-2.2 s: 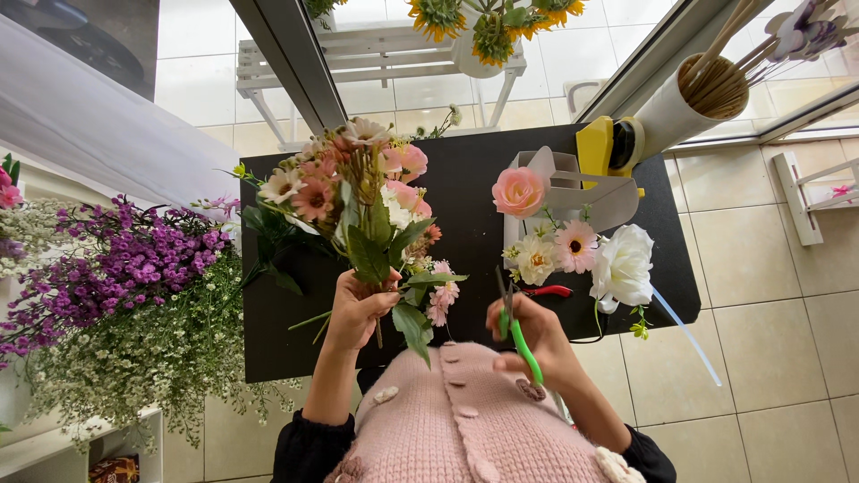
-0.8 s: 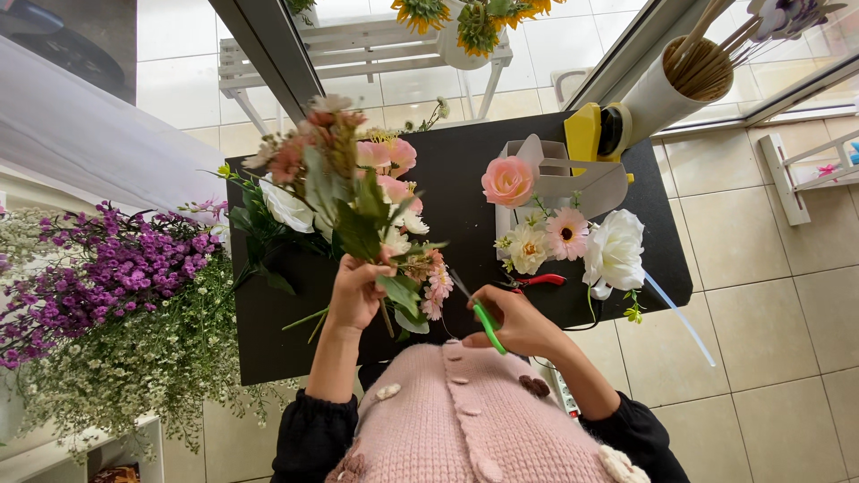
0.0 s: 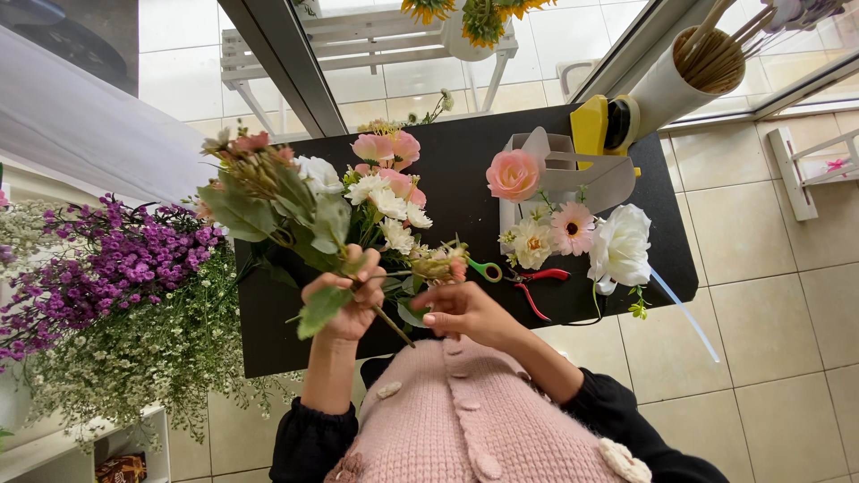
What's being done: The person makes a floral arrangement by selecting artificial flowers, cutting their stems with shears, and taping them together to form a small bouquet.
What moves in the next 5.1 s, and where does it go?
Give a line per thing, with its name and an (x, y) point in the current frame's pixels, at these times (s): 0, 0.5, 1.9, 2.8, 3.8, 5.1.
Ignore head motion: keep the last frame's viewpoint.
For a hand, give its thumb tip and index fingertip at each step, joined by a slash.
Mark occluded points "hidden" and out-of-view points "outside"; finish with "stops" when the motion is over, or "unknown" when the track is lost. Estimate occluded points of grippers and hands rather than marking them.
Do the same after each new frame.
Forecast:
leafy bunch of pink and cream daisies: (289, 217) (289, 208) (327, 225) stops
small daisy sprig: (436, 264) (473, 250) (460, 261) (498, 229) (486, 248) (492, 252)
left hand: (346, 285)/(345, 273) (332, 290)/(337, 265) (467, 281)/(457, 270) (472, 263)/(477, 260) (464, 272)/(479, 286) (476, 279)/(482, 283)
right hand: (423, 320)/(412, 306) (438, 274)/(432, 287) (467, 285)/(472, 276) (495, 246)/(503, 251) (503, 269)/(506, 254) (488, 282)/(505, 288)

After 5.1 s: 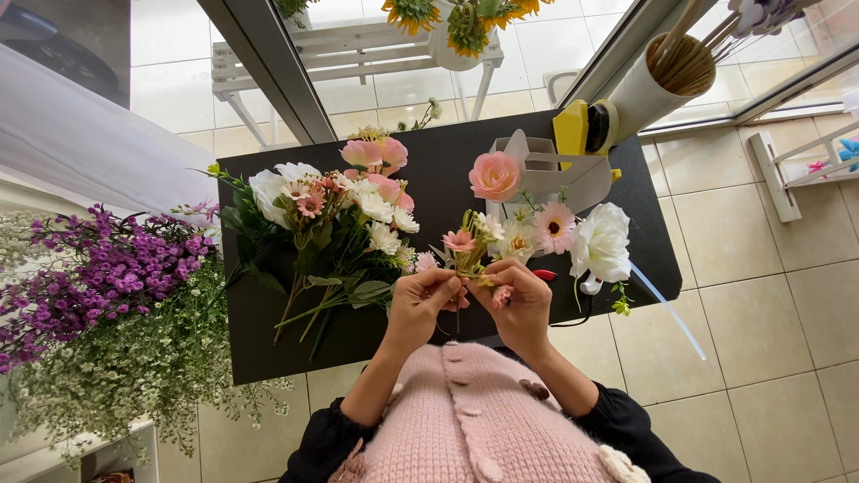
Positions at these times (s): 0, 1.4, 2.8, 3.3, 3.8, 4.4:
small daisy sprig: (472, 251) (452, 238) (454, 229) (453, 233) (472, 268) (544, 327)
left hand: (458, 279)/(464, 282) (442, 265)/(453, 273) (453, 265)/(455, 265) (448, 262)/(448, 261) (469, 278)/(474, 279) (489, 287)/(488, 277)
right hand: (469, 280)/(485, 286) (463, 268)/(474, 272) (452, 261)/(470, 247) (452, 258)/(459, 262) (471, 293)/(477, 274) (520, 314)/(528, 290)

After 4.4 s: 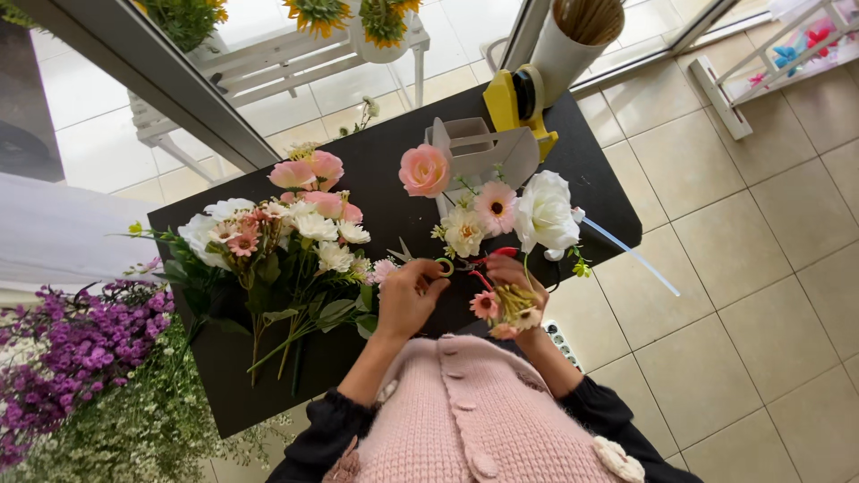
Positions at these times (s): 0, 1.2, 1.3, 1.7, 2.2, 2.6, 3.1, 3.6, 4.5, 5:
small daisy sprig: (506, 309) (490, 258) (490, 258) (495, 255) (514, 308) (491, 299) (376, 268) (345, 254) (361, 244) (349, 256)
left hand: (446, 281)/(442, 271) (453, 270)/(440, 241) (453, 270)/(440, 241) (453, 272)/(440, 242) (461, 293)/(464, 273) (460, 303)/(463, 306) (394, 297)/(395, 289) (386, 294)/(385, 286) (401, 296)/(403, 292) (396, 307)/(395, 297)
right hand: (479, 301)/(484, 274) (468, 271)/(483, 239) (466, 269)/(481, 238) (463, 263)/(479, 239) (481, 333)/(488, 282) (473, 304)/(473, 299) (627, 33)/(630, 31) (613, 37)/(635, 14) outside/(640, 5) outside

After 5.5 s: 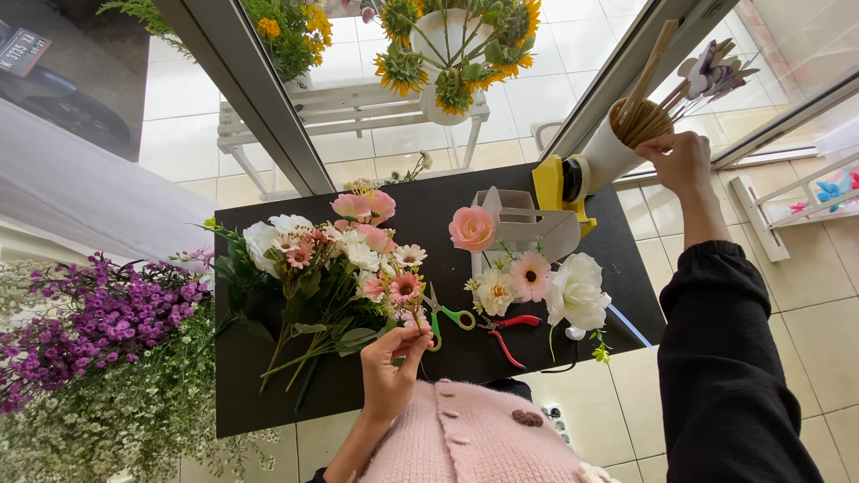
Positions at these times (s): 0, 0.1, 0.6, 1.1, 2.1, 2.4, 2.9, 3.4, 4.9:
small daisy sprig: (401, 282) (398, 281) (397, 277) (398, 262) (402, 196) (408, 196) (414, 197) (409, 207) (442, 213)
thin wooden skewer: hidden hidden hidden hidden (502, 351) (468, 346) (463, 343) (460, 341) (462, 331)
left hand: (430, 339)/(430, 330) (428, 340)/(428, 329) (428, 337)/(428, 326) (429, 324)/(431, 312) (440, 288)/(443, 271) (444, 287)/(445, 269) (446, 289)/(447, 270) (444, 289)/(445, 278) (459, 296)/(463, 287)
right hand: (637, 148)/(640, 143) (659, 134)/(655, 127) (649, 155)/(654, 152) (781, 83)/(805, 66) (495, 306)/(488, 292) (455, 329)/(451, 322) (454, 321)/(446, 320) (450, 320)/(443, 311) (579, 195)/(585, 208)

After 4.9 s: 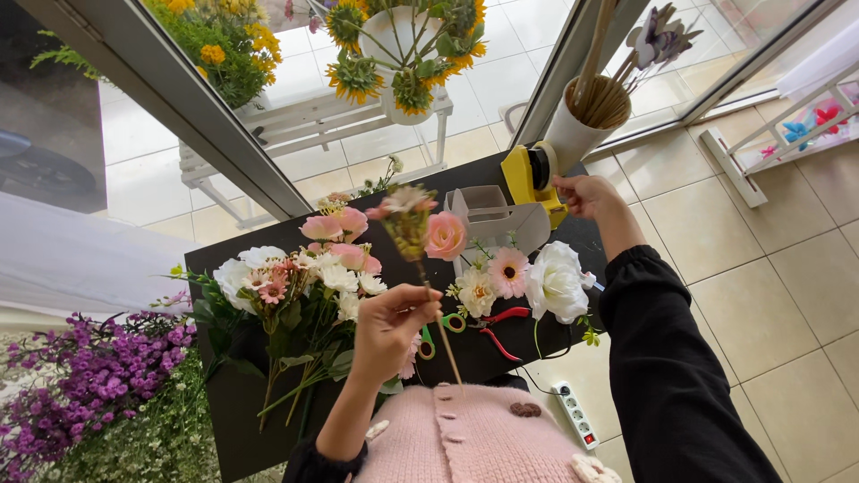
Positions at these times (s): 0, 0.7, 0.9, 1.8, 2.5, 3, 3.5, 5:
small daisy sprig: (407, 225) (548, 185) (571, 177) (578, 167) (577, 168) (609, 163) (616, 161) (550, 145)
thin wooden skewer: (446, 342) (551, 312) (571, 302) (589, 280) (586, 288) (586, 288) (573, 240) (517, 280)
left hand: (438, 306)/(440, 297) (553, 264)/(555, 258) (572, 257)/(576, 251) (586, 245)/(592, 237) (585, 251)/(590, 241) (586, 254)/(579, 239) (583, 244)/(566, 270) (519, 232)/(527, 241)
right hand: (549, 178)/(557, 189) (574, 186)/(575, 195) (564, 210)/(563, 219) (560, 232)/(558, 229) (589, 222)/(586, 224) (605, 230)/(615, 247) (579, 229)/(605, 241) (534, 221)/(534, 225)

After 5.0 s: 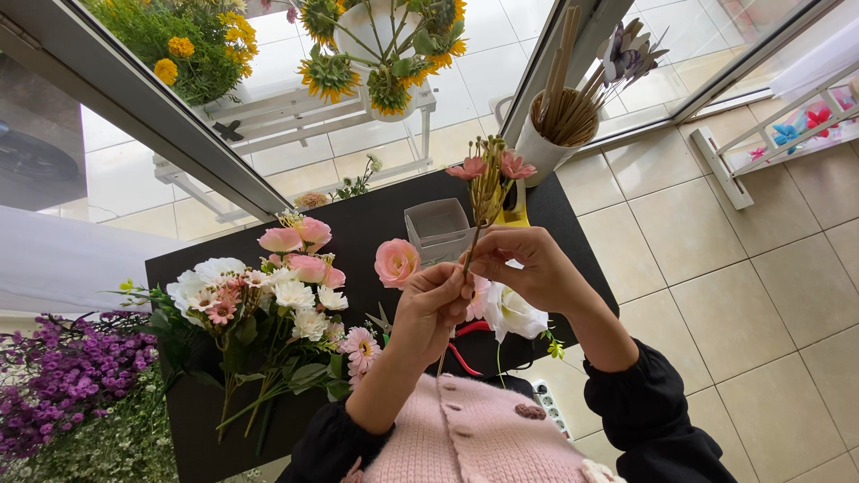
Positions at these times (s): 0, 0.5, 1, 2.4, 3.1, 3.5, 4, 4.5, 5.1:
small daisy sprig: (490, 184) (497, 192) (495, 195) (502, 196) (481, 186) (501, 185) (493, 191) (492, 193) (510, 197)
thin wooden skewer: (452, 322) (449, 279) (438, 332) (442, 283) (436, 333) (445, 281) (433, 341) (443, 338) (465, 291)
left hand: (461, 269)/(469, 277) (453, 274)/(467, 277) (454, 278)/(465, 293) (440, 281)/(451, 284) (449, 279)/(459, 298) (450, 273)/(463, 284) (455, 284)/(457, 301) (457, 286)/(464, 299) (463, 293)/(477, 308)
right hand: (468, 265)/(468, 269) (459, 263)/(464, 275) (458, 272)/(465, 282) (448, 275)/(450, 279) (450, 273)/(456, 281) (455, 264)/(456, 267) (457, 277)/(457, 276) (455, 284)/(451, 289) (466, 287)/(467, 285)

